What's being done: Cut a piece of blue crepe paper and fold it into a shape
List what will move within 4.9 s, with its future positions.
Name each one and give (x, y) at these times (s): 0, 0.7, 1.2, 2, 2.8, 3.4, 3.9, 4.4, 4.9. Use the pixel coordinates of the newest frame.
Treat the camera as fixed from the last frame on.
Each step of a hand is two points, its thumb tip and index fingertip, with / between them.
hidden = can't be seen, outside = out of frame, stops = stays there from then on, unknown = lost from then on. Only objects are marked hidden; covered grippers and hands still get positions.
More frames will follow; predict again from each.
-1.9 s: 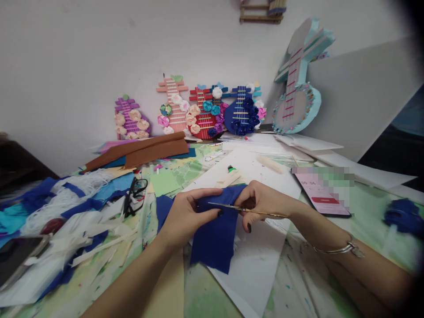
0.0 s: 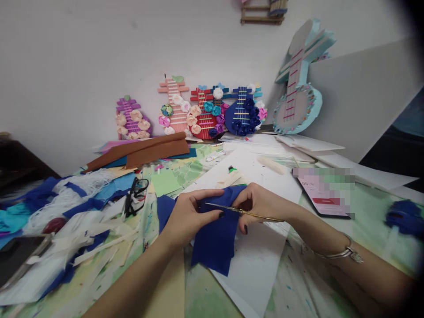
gold-handled scissors: (245, 213) (244, 214) (243, 214) (250, 202) (260, 174) (265, 178) (269, 181) stops
large blue crepe paper sheet: (202, 223) (202, 224) (202, 224) (201, 220) (174, 193) (150, 201) (151, 205) stops
small blue crepe paper piece: hidden hidden hidden hidden (192, 208) (208, 205) (232, 220) (232, 223) (229, 222)
left hand: (225, 214)/(225, 193) (225, 216)/(227, 195) (226, 217)/(227, 195) (223, 209)/(220, 188) (192, 182)/(178, 164) (206, 187)/(194, 165) (233, 243)/(250, 239) (228, 244)/(235, 248) (226, 240)/(237, 250)
right hand: (237, 237)/(232, 225) (236, 240)/(234, 226) (233, 239)/(231, 225) (238, 220)/(237, 213) (250, 175)/(254, 169) (255, 171)/(255, 168) (248, 225)/(244, 230) (255, 241)/(252, 248) (249, 228)/(245, 238)

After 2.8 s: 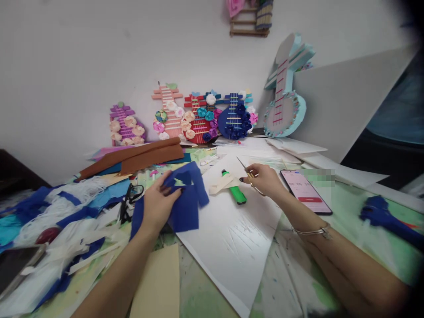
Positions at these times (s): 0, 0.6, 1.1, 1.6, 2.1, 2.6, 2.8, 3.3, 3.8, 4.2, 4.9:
gold-handled scissors: (250, 177) (255, 180) (259, 183) stops
large blue crepe paper sheet: (169, 198) (145, 207) (147, 210) stops
small blue crepe paper piece: (185, 212) (200, 208) (222, 221) (223, 224) (221, 223) (221, 224) stops
left hand: (185, 187)/(172, 170) (198, 192)/(187, 171) (224, 242)/(238, 238) (219, 244)/(226, 247) (217, 241)/(228, 250) (218, 236)/(222, 236) (216, 235)/(223, 235) (218, 256)/(222, 245) (216, 245)/(225, 243) (217, 238)/(221, 246) (216, 241)/(219, 246)
right hand: (241, 178)/(245, 172) (244, 174)/(245, 172) (237, 225)/(233, 230) (244, 240)/(242, 246) (239, 229)/(236, 237) (235, 229)/(230, 238) (233, 231)/(228, 234) (231, 232)/(227, 232) (235, 228)/(231, 232) (236, 230)/(233, 236) (234, 231)/(233, 236)

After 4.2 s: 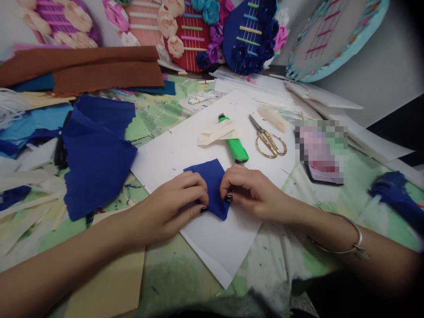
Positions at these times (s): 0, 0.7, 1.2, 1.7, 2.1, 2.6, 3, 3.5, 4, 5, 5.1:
left hand: (202, 203)/(207, 212) (201, 205)/(205, 211) (204, 207)/(205, 213) (201, 203)/(205, 208) (201, 204)/(203, 209) (202, 201)/(204, 207) (201, 202)/(203, 208) (201, 201)/(203, 206) (202, 204)/(210, 210) (198, 226)/(217, 225) (197, 227)/(217, 226)
right hand: (230, 194)/(225, 201) (227, 195)/(224, 201) (230, 196)/(226, 201) (228, 198)/(223, 201) (226, 199)/(222, 202) (223, 198)/(220, 201) (222, 199)/(218, 200) (221, 198)/(217, 199) (220, 196)/(211, 203) (226, 200)/(220, 202) (227, 199)/(220, 201)

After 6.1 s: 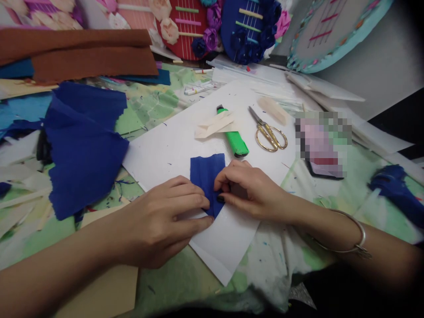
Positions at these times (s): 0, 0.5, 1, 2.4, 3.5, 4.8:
left hand: (194, 225)/(215, 225) (198, 226)/(221, 214) (201, 236)/(221, 217) (204, 240)/(223, 216) (191, 236)/(212, 215) (199, 206)/(215, 224)
right hand: (223, 195)/(218, 193) (223, 193)/(222, 192) (223, 193)/(222, 193) (228, 194)/(222, 191) (236, 220)/(217, 209) (239, 220)/(218, 214)

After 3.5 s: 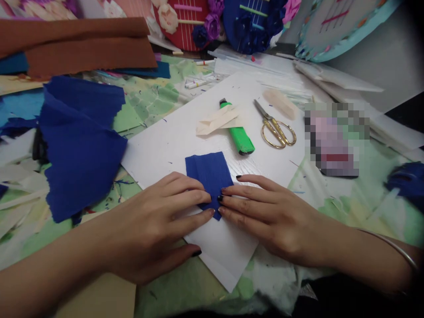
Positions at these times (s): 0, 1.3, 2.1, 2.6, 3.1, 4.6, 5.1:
left hand: (194, 240)/(216, 219) (202, 208)/(220, 227) (204, 199)/(209, 198) (203, 201)/(207, 197) (201, 200)/(205, 197) (192, 198)/(209, 203) (190, 201)/(207, 202)
right hand: (242, 224)/(221, 211) (245, 225)/(222, 216) (246, 230)/(222, 225) (248, 232)/(225, 226) (247, 236)/(225, 227) (240, 238)/(218, 223) (229, 231)/(214, 216)

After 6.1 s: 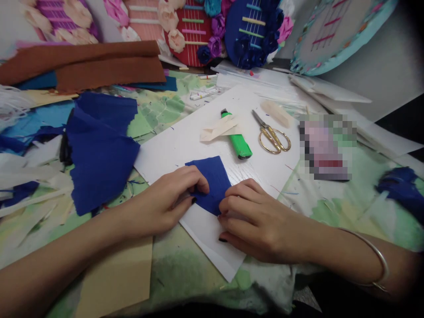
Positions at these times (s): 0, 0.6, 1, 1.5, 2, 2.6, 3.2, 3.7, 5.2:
small blue crepe paper piece: (212, 183) (207, 188) (211, 185) (217, 191) (214, 188) (214, 189) (215, 188) stops
left hand: (189, 196)/(205, 196) (183, 187)/(203, 185) (204, 198)/(203, 200) (201, 204)/(214, 204) (199, 202)/(212, 205) (202, 204)/(211, 214) (206, 199)/(210, 196) (206, 196)/(208, 198) (205, 198)/(214, 203)
right hand: (225, 232)/(229, 227) (231, 209)/(233, 207) (228, 206)/(214, 193) (236, 182)/(220, 183) (234, 195)/(226, 200) (241, 197)/(229, 210) (227, 196)/(223, 195) (225, 196)/(224, 193) (226, 196)/(222, 196)

